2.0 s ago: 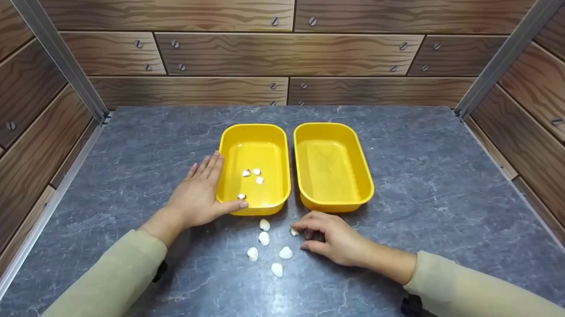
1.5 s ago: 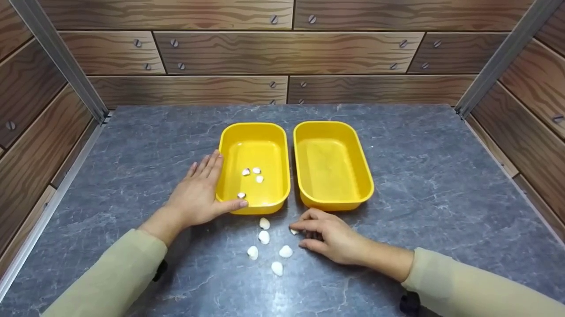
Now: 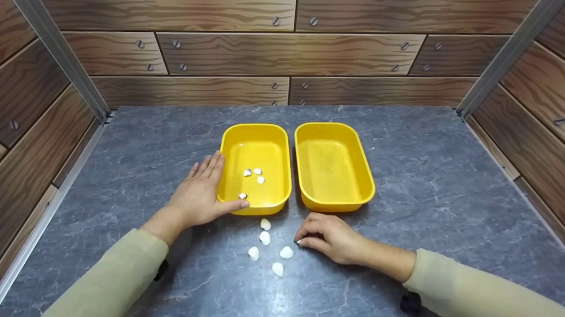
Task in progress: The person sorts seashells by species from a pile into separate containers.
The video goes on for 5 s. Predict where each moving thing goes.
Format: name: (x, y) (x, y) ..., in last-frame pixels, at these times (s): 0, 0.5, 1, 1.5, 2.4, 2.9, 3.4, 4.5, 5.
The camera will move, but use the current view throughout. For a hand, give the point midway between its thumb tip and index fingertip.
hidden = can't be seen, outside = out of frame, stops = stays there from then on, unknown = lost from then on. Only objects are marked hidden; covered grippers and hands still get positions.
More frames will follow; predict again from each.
small white seashell: (298, 241) (300, 244) (300, 243) (302, 244) (291, 185) (270, 145) (263, 147) (275, 157) (275, 157)
right hand: (305, 244) (305, 246) (306, 245) (307, 243) (296, 188) (275, 149) (268, 151) (287, 195) (296, 250)

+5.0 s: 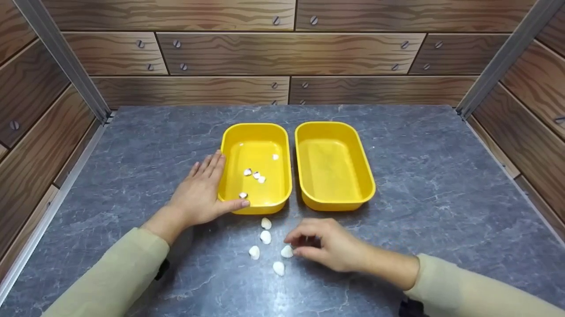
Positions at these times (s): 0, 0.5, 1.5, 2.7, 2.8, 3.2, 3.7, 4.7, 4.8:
white ribbed seashell: (287, 252) (287, 252) (287, 252) (287, 253) (287, 253) (287, 252) (288, 252) (314, 200) (322, 181)
right hand: (297, 249) (296, 251) (294, 254) (295, 255) (295, 255) (295, 255) (296, 254) (321, 208) (327, 190)

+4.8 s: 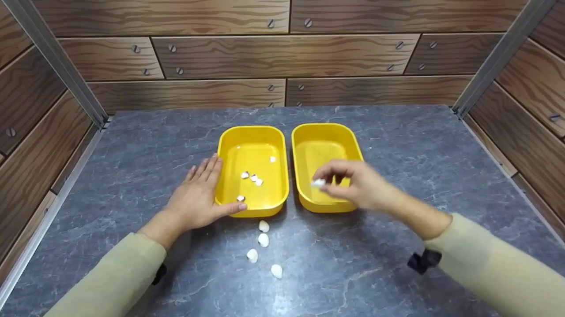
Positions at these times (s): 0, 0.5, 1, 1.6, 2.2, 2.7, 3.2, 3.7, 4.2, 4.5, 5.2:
white ribbed seashell: (318, 183) (326, 158) (328, 157) (320, 182) stops
right hand: (324, 191) (332, 164) (334, 163) (336, 160) (320, 187) (291, 255) (285, 265) (284, 270) (283, 273) stops

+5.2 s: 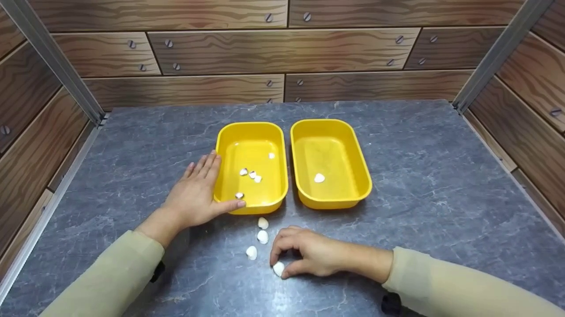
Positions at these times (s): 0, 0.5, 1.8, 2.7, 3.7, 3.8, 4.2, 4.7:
white ribbed seashell: (279, 269) (278, 269) (294, 239) (334, 156) (330, 158) (329, 158) (329, 160) (302, 162)
right hand: (285, 271) (286, 271) (302, 242) (340, 162) (336, 163) (335, 163) (334, 165) (333, 159)

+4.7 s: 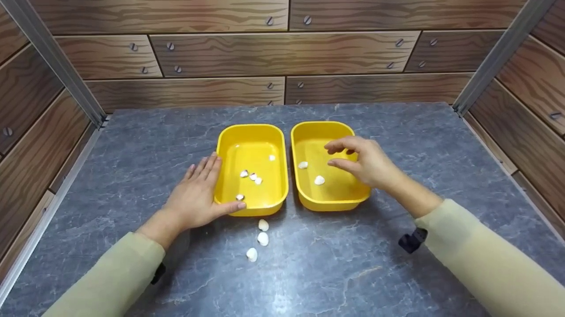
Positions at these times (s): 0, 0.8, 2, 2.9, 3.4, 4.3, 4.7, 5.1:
white ribbed seashell: (252, 254) (252, 254) (254, 261) (261, 267) (259, 271) (261, 271) (271, 265) (300, 212)
right hand: (333, 161) (282, 241) (264, 266) (271, 270) (273, 272) (275, 273) (284, 267) (313, 219)

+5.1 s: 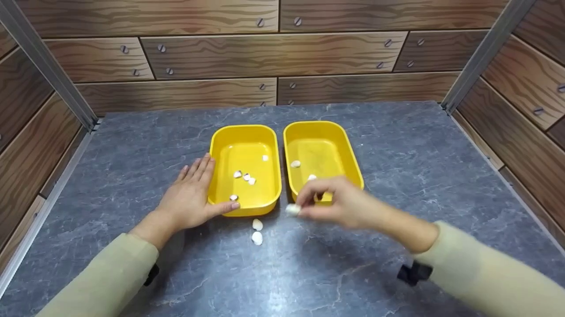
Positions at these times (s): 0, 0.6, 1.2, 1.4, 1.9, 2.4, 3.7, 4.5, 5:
white ribbed seashell: (293, 210) (318, 155) (320, 153) (321, 155) (320, 156) (305, 164) stops
right hand: (306, 217) (330, 162) (330, 159) (330, 161) (329, 161) (333, 153) (273, 243) (266, 242) (268, 245)

